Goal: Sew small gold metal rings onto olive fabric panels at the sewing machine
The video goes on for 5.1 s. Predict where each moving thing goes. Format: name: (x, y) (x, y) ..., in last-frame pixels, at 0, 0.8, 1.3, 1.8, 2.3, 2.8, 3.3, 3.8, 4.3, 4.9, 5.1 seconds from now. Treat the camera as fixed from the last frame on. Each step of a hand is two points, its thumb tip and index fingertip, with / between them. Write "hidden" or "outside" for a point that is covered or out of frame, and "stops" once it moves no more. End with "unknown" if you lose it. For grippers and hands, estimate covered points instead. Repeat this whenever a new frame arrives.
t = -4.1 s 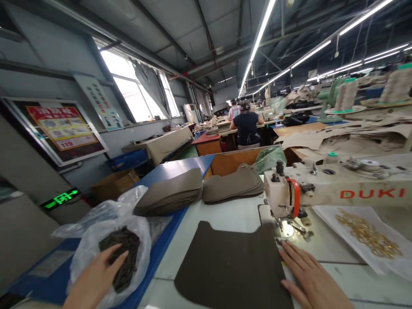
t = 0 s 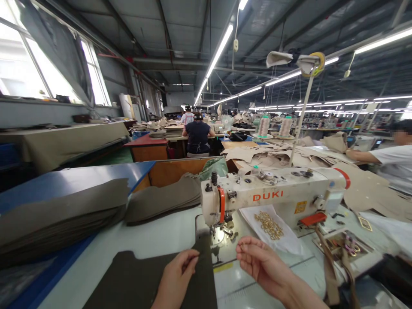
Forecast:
small gold metal ring: hidden (208, 260) (206, 262) (204, 263) (206, 264) (205, 268) (206, 264) (208, 264) (208, 264) (210, 266) (214, 267)
small olive fabric tab: hidden (202, 262) (203, 264) (200, 264) (202, 268) (203, 269) (203, 267) (206, 265) (206, 265) (209, 268) (212, 269)
left hand: (197, 259)/(199, 258) (199, 265)/(202, 264) (202, 266)/(201, 265) (199, 258)/(199, 260) (210, 265)/(204, 268) (201, 272)/(199, 270) (199, 273)/(197, 269) (204, 268)/(200, 268) (207, 268)/(207, 268) (209, 272)/(210, 272) (210, 269)/(212, 269)
right hand: (242, 248)/(241, 244) (208, 261)/(209, 262) (205, 261)/(206, 262) (202, 264)/(204, 263) (205, 265)/(207, 265) (206, 270)/(207, 271) (208, 269)/(209, 272) (212, 265)/(211, 269) (210, 266)/(211, 270) (214, 270)/(209, 273) (219, 273)/(213, 275)

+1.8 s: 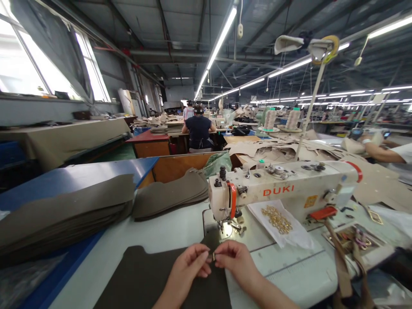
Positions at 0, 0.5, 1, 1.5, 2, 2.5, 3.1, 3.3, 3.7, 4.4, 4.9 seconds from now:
small gold metal ring: (214, 257) (216, 258) (216, 261) (216, 258) (218, 258) (217, 258) (220, 260) (223, 260) (216, 251) hidden hidden
small olive fabric tab: (210, 257) (212, 262) (213, 262) (213, 260) (216, 258) (215, 258) (219, 261) (222, 262) (219, 251) stops
left hand: (209, 252)/(208, 254) (220, 259)/(214, 261) (211, 266)/(209, 264) (210, 266)/(207, 262) (214, 261)/(210, 262) (217, 261)/(217, 261) (219, 265)/(220, 266) (220, 262)/(222, 263) (210, 256)/(214, 241) (216, 250)/(219, 255) (217, 249)/(220, 254)
right hand: (212, 258)/(214, 257) (216, 259)/(217, 258) (216, 264)/(217, 264) (219, 263)/(219, 265) (222, 259)/(221, 263) (220, 259)/(221, 263) (224, 264)/(219, 267) (229, 265)/(223, 268) (224, 255)/(221, 257) (221, 248)/(221, 253) (226, 253)/(223, 256)

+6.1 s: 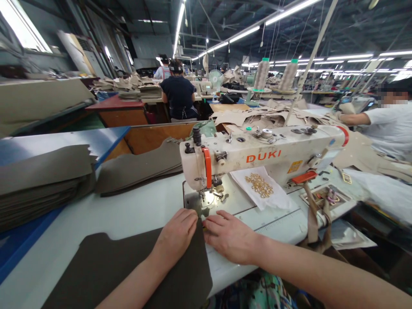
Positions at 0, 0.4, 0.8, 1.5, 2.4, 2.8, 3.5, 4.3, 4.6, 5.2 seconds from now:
olive fabric panel: (131, 268) (131, 268) (131, 268) (131, 268) (144, 241) (153, 227) (155, 225) (149, 233) (151, 228) (156, 220)
small olive fabric tab: (200, 222) (199, 223) (199, 222) (198, 221) (202, 208) (203, 201) (203, 200) (202, 203) (202, 201) (202, 200)
left hand: (195, 219)/(199, 224) (196, 220)/(199, 227) (197, 220)/(199, 227) (195, 221)/(201, 224) (198, 210)/(205, 212) (200, 201)/(205, 204) (200, 199)/(203, 202) (194, 210)/(203, 203) (192, 211)/(202, 203) (190, 210)/(201, 203)
right hand: (209, 245)/(208, 241) (201, 245)/(201, 245) (201, 245)/(200, 243) (202, 235)/(199, 233) (205, 223)/(205, 221) (206, 213)/(206, 212) (206, 211)/(206, 212) (205, 215)/(206, 214) (204, 214)/(206, 215) (203, 211)/(207, 212)

